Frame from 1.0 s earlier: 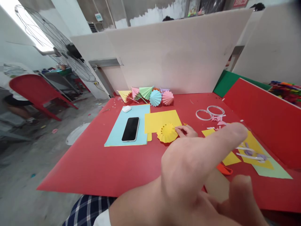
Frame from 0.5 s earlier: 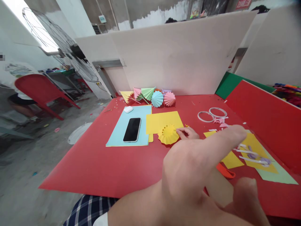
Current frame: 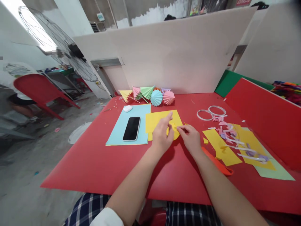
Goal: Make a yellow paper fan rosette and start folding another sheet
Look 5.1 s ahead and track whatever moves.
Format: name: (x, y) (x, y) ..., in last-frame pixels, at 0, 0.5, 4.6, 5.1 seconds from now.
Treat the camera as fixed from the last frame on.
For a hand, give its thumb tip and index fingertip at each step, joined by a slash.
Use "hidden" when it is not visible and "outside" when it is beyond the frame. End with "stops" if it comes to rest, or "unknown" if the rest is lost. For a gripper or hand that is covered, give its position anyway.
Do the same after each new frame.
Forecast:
yellow pleated paper rosette: (174, 131) (174, 128) (165, 130) (167, 130)
left hand: (171, 127)/(172, 113) (167, 129)/(171, 124) unknown

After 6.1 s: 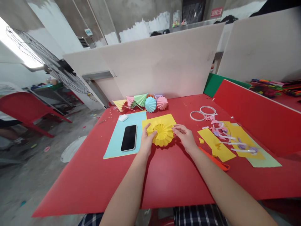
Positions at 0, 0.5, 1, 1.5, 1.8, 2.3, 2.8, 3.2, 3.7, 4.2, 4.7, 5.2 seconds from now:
yellow pleated paper rosette: (162, 134) (163, 135) (161, 134) (162, 134) (162, 135) (164, 137) (165, 139) (165, 139) (164, 139) (165, 139) stops
left hand: (157, 131)/(150, 124) (157, 132)/(151, 124) (155, 130)/(149, 124) (156, 131)/(150, 124) (156, 130)/(150, 124) (161, 133)/(162, 132) (164, 135)/(165, 131) (164, 135)/(162, 127) (163, 134)/(159, 125) (164, 134)/(163, 129) (164, 135)/(165, 133) (165, 136)/(167, 134)
right hand: (173, 129)/(172, 129) (171, 131)/(170, 130) (171, 132)/(170, 130) (171, 133)/(169, 131) (171, 133)/(169, 131) (170, 134)/(169, 132) (169, 135)/(167, 133) (169, 135)/(168, 134) (169, 135)/(167, 133) (169, 135)/(167, 132) (169, 135)/(167, 132) (170, 134)/(167, 134)

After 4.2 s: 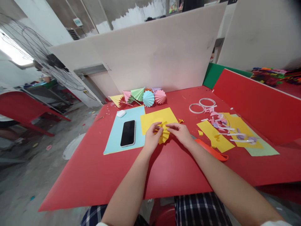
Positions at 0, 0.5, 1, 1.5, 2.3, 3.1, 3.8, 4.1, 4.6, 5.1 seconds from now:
yellow pleated paper rosette: (164, 133) (164, 134) (164, 135) (165, 138) (164, 137) (164, 137) (164, 137) (165, 137) (164, 137) (165, 139)
left hand: (163, 128)/(162, 123) (163, 129)/(164, 127) (164, 130)/(165, 128) (164, 130)/(165, 130) (164, 131)/(166, 130) (163, 131)/(165, 131) (163, 131)/(164, 132) (163, 131)/(163, 132) (162, 129)/(162, 131) (165, 132)/(165, 133)
right hand: (167, 129)/(166, 126) (168, 129)/(165, 126) (168, 128)/(166, 128) (168, 129)/(166, 129) (168, 129)/(164, 130) (167, 130)/(167, 132) (167, 130)/(166, 131) (170, 129)/(169, 130) (169, 128)/(168, 128) (170, 132)/(169, 132)

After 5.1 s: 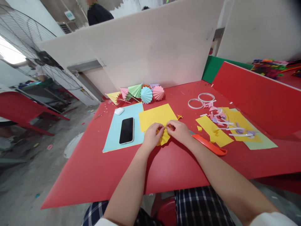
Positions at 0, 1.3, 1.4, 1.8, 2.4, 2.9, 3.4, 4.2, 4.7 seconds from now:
yellow pleated paper rosette: (164, 136) (161, 127) (162, 128) (162, 129) (162, 128) (161, 129) (160, 130) (159, 128) (162, 130)
left hand: (163, 128)/(164, 130) (157, 125)/(154, 118) (158, 125)/(155, 118) (158, 125)/(156, 119) (157, 123)/(159, 122) (159, 124)/(160, 127) (159, 124)/(159, 126) (158, 124)/(158, 126) (161, 125)/(160, 127)
right hand: (169, 128)/(167, 128) (169, 120)/(169, 122) (169, 120)/(169, 121) (170, 121)/(169, 120) (167, 124)/(167, 121) (165, 128)/(165, 124) (164, 129)/(163, 126) (164, 127)/(163, 127) (166, 126)/(164, 124)

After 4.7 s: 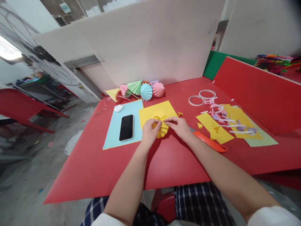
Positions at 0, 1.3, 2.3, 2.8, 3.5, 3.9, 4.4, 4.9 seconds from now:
yellow pleated paper rosette: (162, 127) (162, 127) (163, 131) (163, 131) (163, 132) (163, 134) (163, 133) (161, 130)

